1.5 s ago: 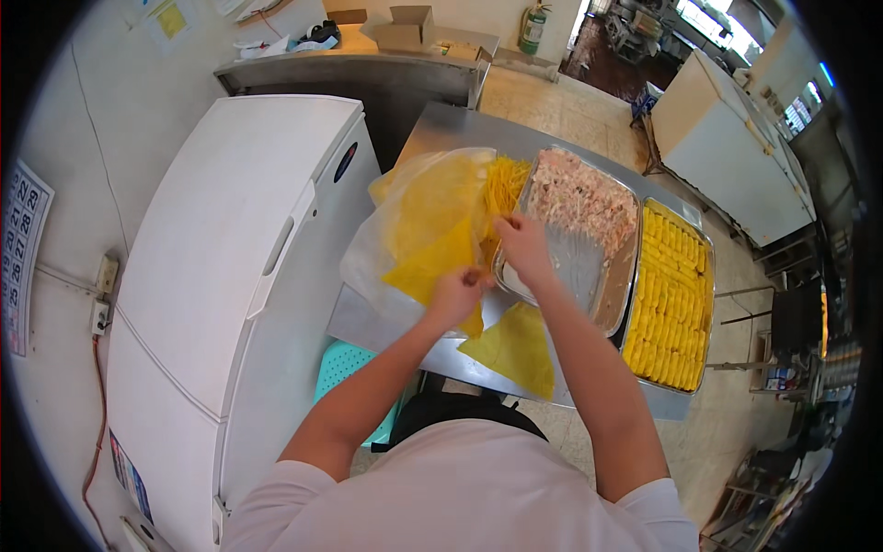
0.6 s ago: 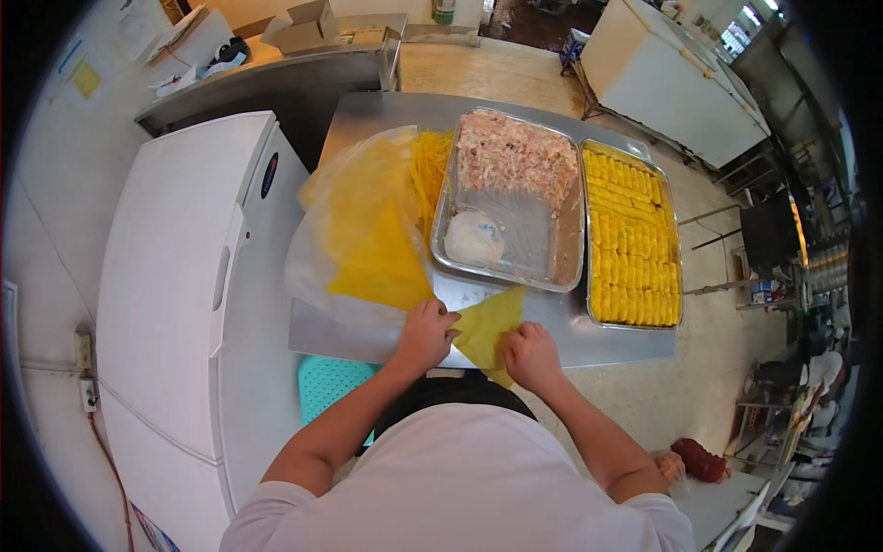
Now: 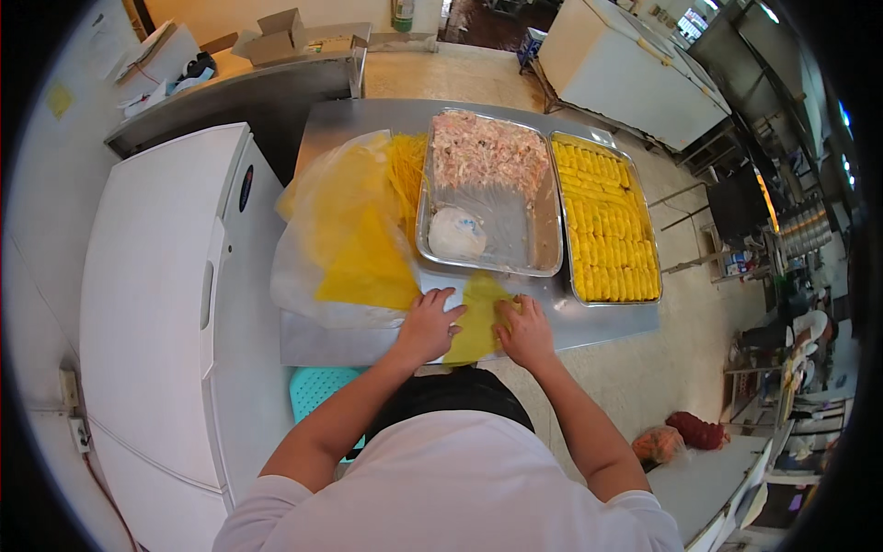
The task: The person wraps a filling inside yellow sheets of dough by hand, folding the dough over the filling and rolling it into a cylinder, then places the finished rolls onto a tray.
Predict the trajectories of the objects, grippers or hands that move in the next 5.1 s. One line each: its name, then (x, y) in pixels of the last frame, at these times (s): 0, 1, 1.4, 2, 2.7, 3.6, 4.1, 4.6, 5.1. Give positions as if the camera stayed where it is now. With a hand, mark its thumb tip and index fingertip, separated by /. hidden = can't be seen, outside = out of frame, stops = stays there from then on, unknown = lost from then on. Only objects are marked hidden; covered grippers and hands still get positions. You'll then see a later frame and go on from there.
portion of pink meat filling: hidden (521, 180) (508, 226) (501, 231) (469, 331) (468, 331) (479, 329) (480, 327) (478, 335)
left hand: (459, 330)/(464, 309) (454, 343)/(459, 322) (454, 343)/(459, 321) (455, 340)/(460, 318) (456, 343)/(453, 320) (453, 343)/(452, 320) (454, 342)/(451, 321) (454, 347)/(440, 340) (449, 349)/(440, 348)
right hand: (502, 326)/(504, 302) (528, 199)/(526, 190) (513, 227)/(513, 232) (512, 232)/(508, 231) (472, 333)/(466, 329) (474, 333)/(470, 325) (504, 319)/(491, 316) (514, 317)/(515, 314) (515, 335)/(517, 337)

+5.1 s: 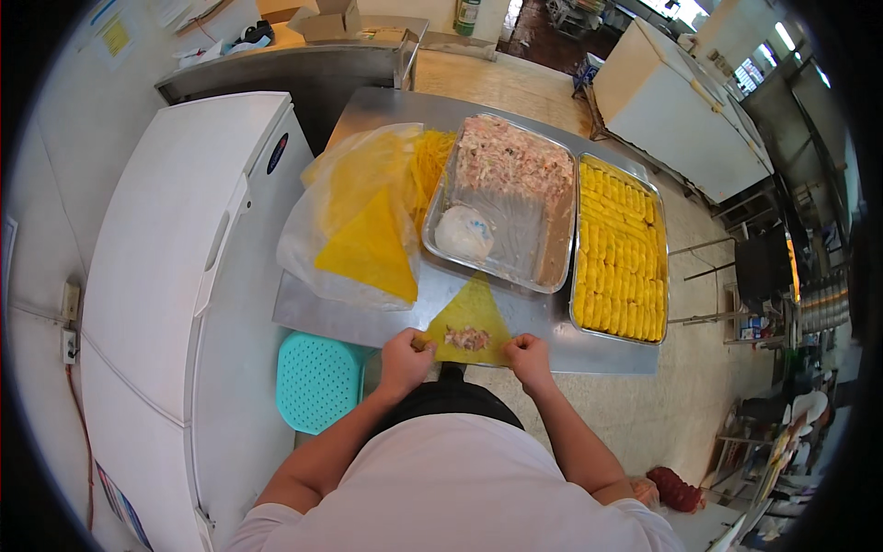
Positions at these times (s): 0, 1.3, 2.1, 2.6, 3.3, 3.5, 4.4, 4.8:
left hand: (435, 345)/(427, 343) (443, 364)/(468, 337) (461, 351)/(464, 340) (459, 345)/(462, 333) (464, 341)/(471, 325) stops
right hand: (506, 347)/(507, 350) (486, 365)/(478, 343) (473, 355)/(474, 344) (472, 349)/(474, 338) (506, 272)/(502, 249) (494, 255)/(479, 233) (507, 330)/(481, 309) (508, 323)/(495, 298)

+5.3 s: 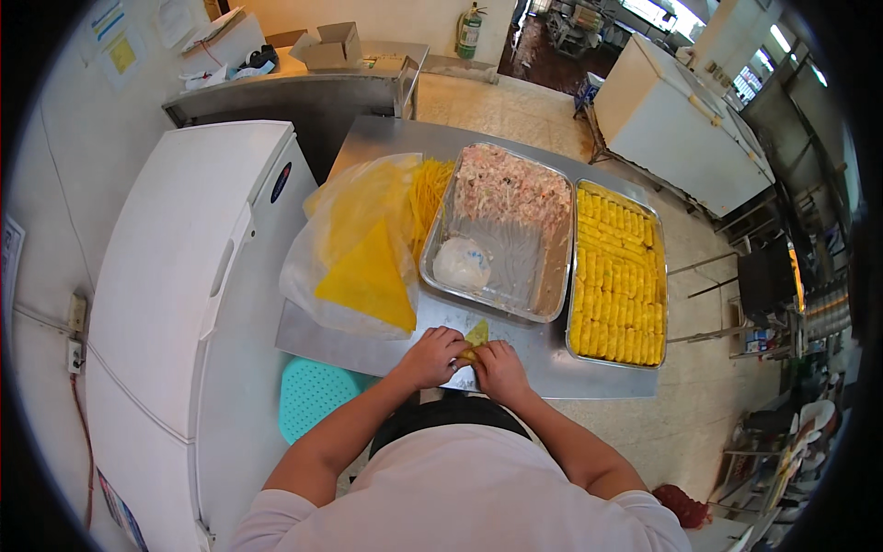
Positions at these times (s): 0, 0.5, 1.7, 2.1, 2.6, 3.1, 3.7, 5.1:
yellow triangular dough wrapper: (472, 348) (469, 340) (467, 330) (591, 313) (645, 288) (643, 291) hidden hidden
left hand: (465, 363)/(468, 349) (461, 353)/(465, 338) (445, 338)/(444, 323) (444, 339)/(442, 324) (444, 341)/(441, 323) (441, 344)/(438, 325) (448, 343)/(444, 326) (385, 315)/(381, 302)
right hand: (477, 364)/(477, 352) (474, 355)/(476, 344) (468, 340)/(470, 320) (590, 321)/(587, 312) (649, 279)/(652, 266) (641, 285)/(639, 282) (611, 274)/(616, 257) (408, 309)/(415, 306)

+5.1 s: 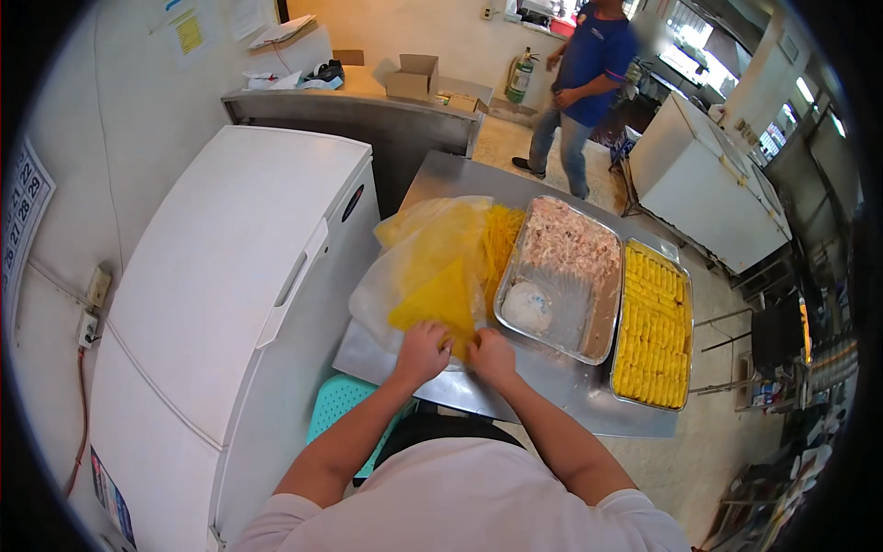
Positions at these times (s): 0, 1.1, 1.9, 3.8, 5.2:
yellow triangular dough wrapper: (439, 306) (454, 311) (471, 290) (489, 390) (526, 387)
stack of yellow dough sheets: (435, 304) (440, 305) (441, 302) (456, 305) (444, 306)
left hand: (449, 346)/(448, 334) (444, 298)/(433, 283) (419, 290)/(413, 292) (437, 261)/(427, 265) (513, 390)/(525, 377)
right hand: (472, 343)/(477, 341) (464, 288)/(464, 289) (580, 241)/(581, 245) (515, 385)/(512, 387) (559, 395)/(561, 384)

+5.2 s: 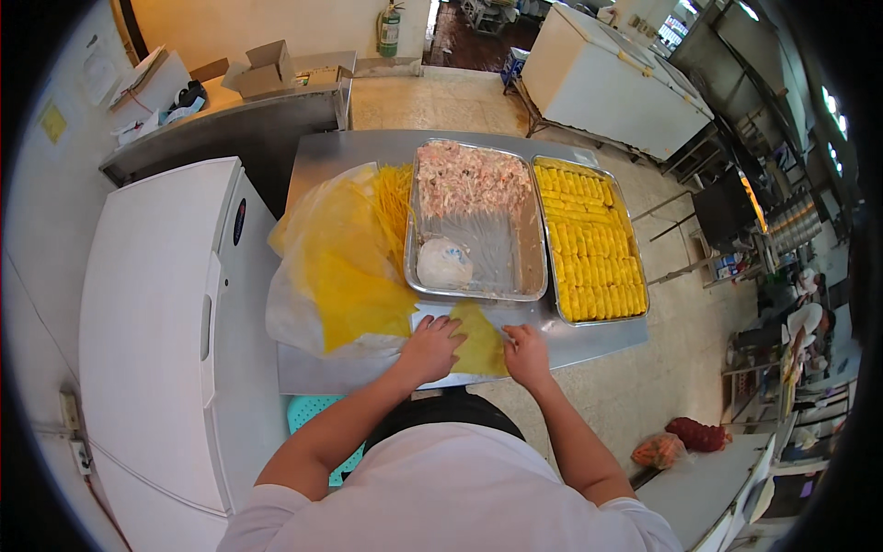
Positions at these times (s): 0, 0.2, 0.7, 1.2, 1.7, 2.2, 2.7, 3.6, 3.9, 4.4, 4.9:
portion of pink meat filling: hidden hidden hidden hidden hidden hidden hidden (490, 214) (488, 269) (462, 347) (459, 352)
left hand: (461, 354)/(467, 336) (453, 371)/(461, 348) (440, 361)/(434, 335) (431, 355)/(433, 342) (432, 362)/(442, 350) (432, 362)/(444, 336) (433, 364)/(445, 346) stops
right hand: (511, 341)/(509, 329) (516, 349)/(515, 337) (513, 340)/(511, 330) (478, 339)/(483, 323) (503, 352)/(510, 342) (477, 347)/(472, 331) (480, 241)/(478, 225) (493, 209)/(484, 209) (500, 258)/(488, 255) (468, 355)/(462, 353) (467, 358)/(468, 351)

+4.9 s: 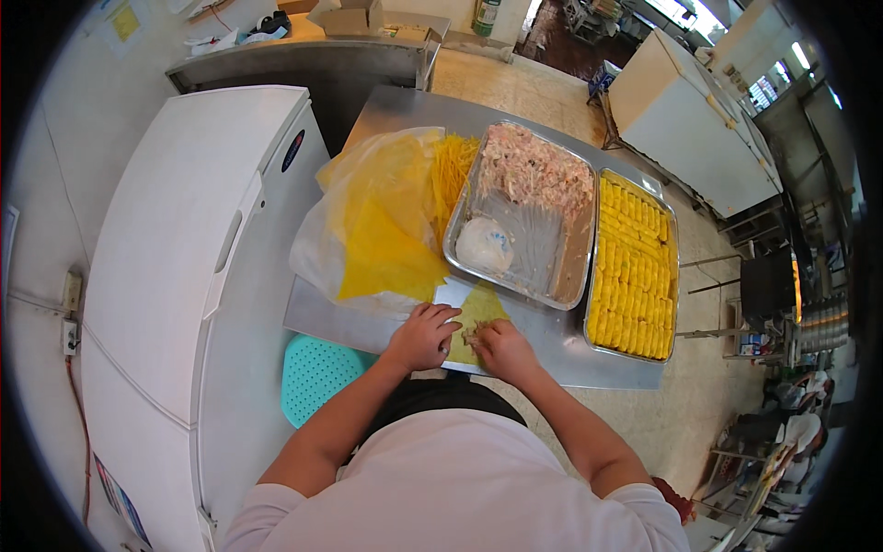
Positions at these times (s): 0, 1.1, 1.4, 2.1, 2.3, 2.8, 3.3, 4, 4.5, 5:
portion of pink meat filling: (473, 337) (479, 338) (481, 338) (481, 338) (481, 338) (481, 338) (470, 340) (481, 335) (477, 336) (489, 346)
left hand: (446, 338)/(459, 327) (439, 343)/(454, 328) (445, 342)/(458, 329) (444, 344)/(451, 333) (441, 346)/(448, 335) (445, 343)/(452, 331) (450, 342)/(459, 325) (445, 342)/(442, 322) (447, 355)/(435, 353) (477, 355)/(482, 338)
right hand: (479, 346)/(482, 339) (493, 341)/(489, 335) (513, 337)/(506, 324) (556, 233)/(557, 232) (537, 248)/(538, 251) (515, 315)/(506, 306) (474, 337)/(479, 338) (516, 338)/(518, 328) (514, 346)/(519, 349) (501, 355)/(504, 357)

